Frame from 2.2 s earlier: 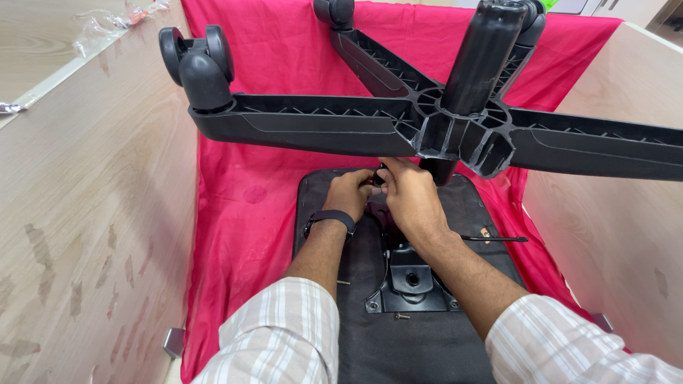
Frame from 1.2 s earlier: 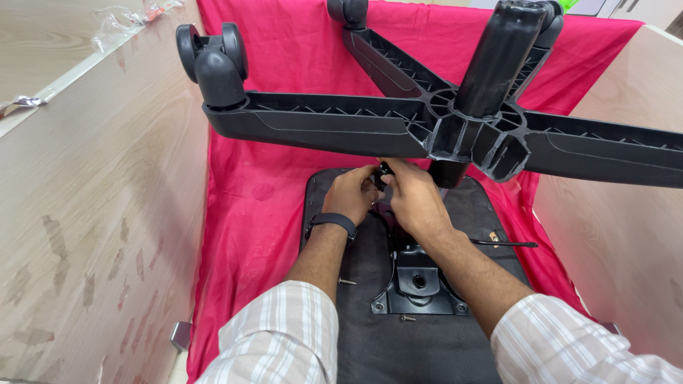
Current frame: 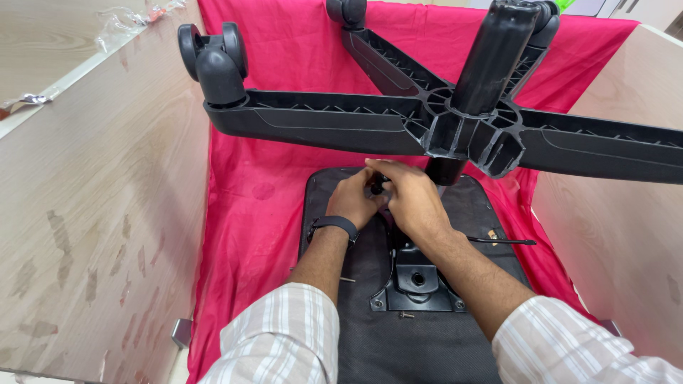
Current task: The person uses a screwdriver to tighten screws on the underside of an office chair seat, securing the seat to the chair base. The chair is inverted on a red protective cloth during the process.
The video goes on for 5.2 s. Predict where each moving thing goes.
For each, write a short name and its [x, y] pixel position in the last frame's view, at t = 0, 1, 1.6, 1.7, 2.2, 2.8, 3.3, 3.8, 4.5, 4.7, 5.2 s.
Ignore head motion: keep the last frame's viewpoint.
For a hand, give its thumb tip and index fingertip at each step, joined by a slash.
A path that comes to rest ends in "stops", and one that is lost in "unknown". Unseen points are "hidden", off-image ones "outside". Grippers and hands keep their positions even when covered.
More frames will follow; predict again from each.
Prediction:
black-handled screwdriver: [378, 185] [400, 222] [350, 172] [353, 166] [363, 166] [372, 166] [386, 173] [392, 178] [380, 177] [383, 176] [385, 173]
left hand: [385, 196]/[377, 172] [408, 239]/[389, 209] [354, 166]/[345, 172] [358, 160]/[347, 161] [374, 164]/[361, 162] [384, 167]/[371, 151] [397, 181]/[374, 174] [394, 191]/[385, 159] [380, 188]/[377, 174] [371, 185]/[380, 167] [379, 187]/[384, 171]
right hand: [391, 185]/[371, 163] [385, 241]/[391, 216] [385, 235]/[390, 203] [385, 236]/[386, 207] [386, 238]/[385, 211] [386, 238]/[382, 221] [384, 198]/[401, 164] [395, 178]/[389, 159] [390, 179]/[375, 159] [374, 182]/[380, 160] [386, 174]/[381, 157]

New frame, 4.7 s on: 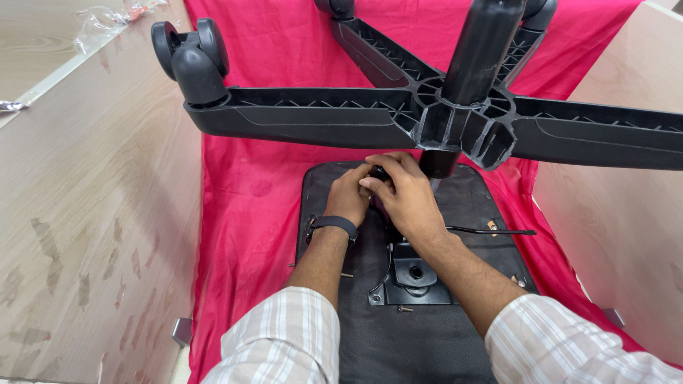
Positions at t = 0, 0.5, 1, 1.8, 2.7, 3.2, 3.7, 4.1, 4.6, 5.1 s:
left hand: [366, 184]/[374, 165] [374, 185]/[379, 169] [373, 184]/[382, 170] [375, 181]/[371, 174] [376, 180]/[373, 167] [375, 178]/[374, 168] [377, 176]/[374, 169] [369, 174]/[366, 166] [364, 174]/[367, 175] [370, 176]/[372, 171]
right hand: [366, 182]/[372, 158] [378, 173]/[373, 155] [371, 175]/[385, 157] [372, 173]/[373, 167] [367, 169]/[369, 157] [371, 168]/[372, 160] [372, 170]/[367, 161] [369, 171]/[371, 150] [364, 170]/[362, 152] [364, 180]/[371, 156]

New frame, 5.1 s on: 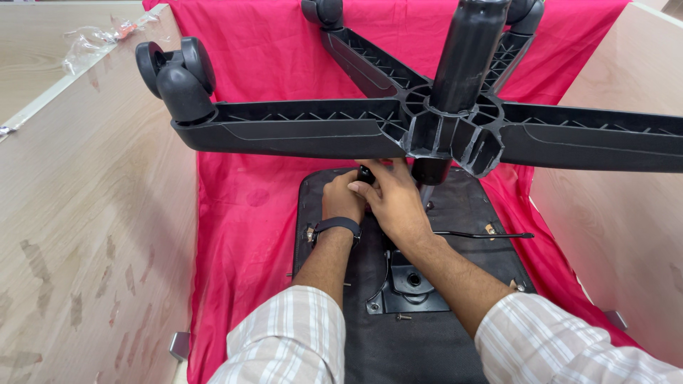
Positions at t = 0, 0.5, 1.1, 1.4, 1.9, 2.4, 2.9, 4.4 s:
black-handled screwdriver: [365, 176] [368, 176] [370, 178] [370, 179] [367, 178] [370, 176] [366, 179] [345, 191]
left hand: [363, 183]/[365, 178] [360, 182]/[365, 174] [368, 186]/[365, 177] [376, 191]/[370, 167] [368, 187]/[367, 167] [365, 179]/[366, 175] [370, 184]/[369, 177] [356, 191]/[347, 189]
right hand: [356, 188]/[362, 164] [358, 187]/[365, 163] [356, 186]/[363, 169] [371, 179]/[363, 158] [365, 182]/[364, 166] [365, 177]/[367, 164] [366, 180]/[359, 164] [353, 224]/[327, 185]

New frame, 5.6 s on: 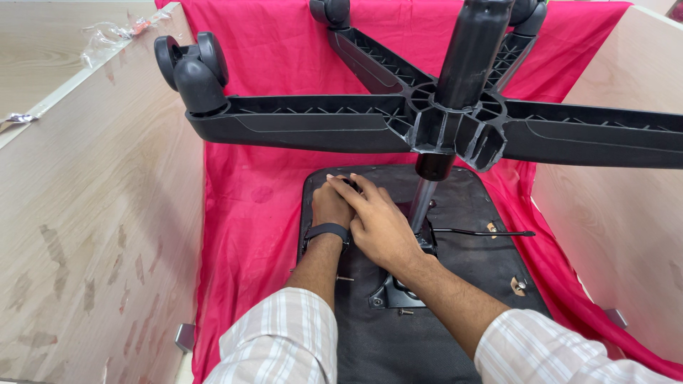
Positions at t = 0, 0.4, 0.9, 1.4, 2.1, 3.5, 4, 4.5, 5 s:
black-handled screwdriver: [350, 186] [361, 187] [369, 172] [366, 170] [357, 174] [347, 181] [372, 217] [445, 231] [469, 233]
left hand: [359, 189]/[353, 185] [369, 186]/[367, 177] [365, 181]/[366, 173] [364, 180]/[367, 162] [362, 182]/[357, 177] [348, 188]/[353, 189] [361, 209]/[368, 189] [377, 227]/[383, 199] [364, 210]/[370, 208]
right hand: [359, 216]/[333, 178] [354, 191]/[356, 175] [360, 170]/[363, 157] [363, 168]/[362, 153] [357, 172]/[356, 154] [342, 211]/[335, 184] [367, 231]/[369, 207] [477, 223]/[476, 216] [507, 201]/[499, 214]

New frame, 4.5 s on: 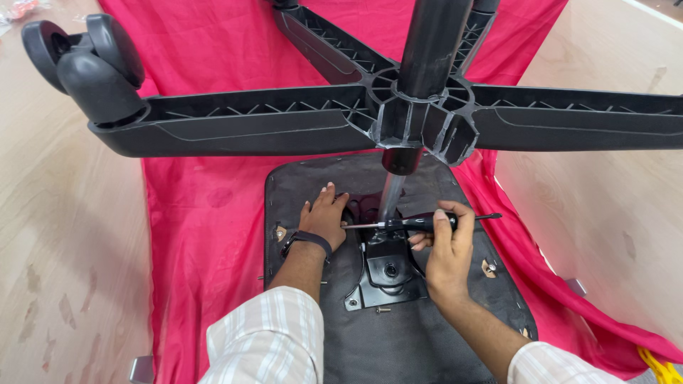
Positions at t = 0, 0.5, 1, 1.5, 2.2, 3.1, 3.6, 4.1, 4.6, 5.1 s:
black-handled screwdriver: [411, 224] [435, 222] [438, 211] [460, 180] [435, 181] [416, 171] [423, 182] [431, 186] [427, 192] [425, 190]
silver screw: hidden hidden [329, 197] [313, 213] [289, 237] [306, 247] [317, 254] stops
left hand: [343, 223]/[347, 192] [329, 206]/[335, 202] [331, 220]/[328, 196] [322, 243]/[317, 231] [330, 249]/[330, 237] [328, 240]/[332, 226] [431, 185]/[415, 178] [448, 191]/[421, 194] [427, 193]/[424, 173] [437, 196]/[415, 183]
right hand: [441, 214]/[440, 206] [470, 187]/[464, 201] [496, 180]/[466, 199] [476, 157]/[490, 168] [433, 169]/[449, 170] [410, 180]/[416, 153] [426, 191]/[414, 174] [436, 204]/[431, 179] [417, 203]/[419, 172] [421, 202]/[420, 179]

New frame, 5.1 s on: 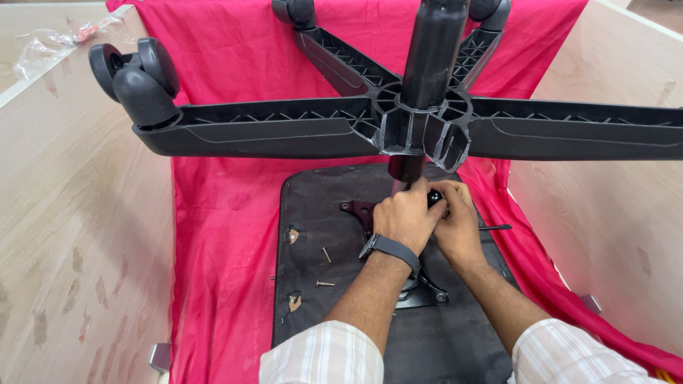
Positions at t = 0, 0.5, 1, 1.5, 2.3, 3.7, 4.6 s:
black-handled screwdriver: [433, 197] [445, 203] [444, 198] [448, 194] [444, 196] [444, 203] [450, 192]
left hand: [445, 202]/[424, 190] [443, 206]/[431, 208] [423, 230]/[413, 237] [415, 232]/[406, 238] [410, 232]/[403, 239] [426, 221]/[424, 198] [448, 196]/[450, 175]
right hand: [429, 209]/[429, 187] [439, 208]/[446, 189] [439, 197]/[455, 191] [444, 192]/[462, 186] [440, 194]/[456, 189] [438, 203]/[455, 196] [443, 196]/[453, 180]

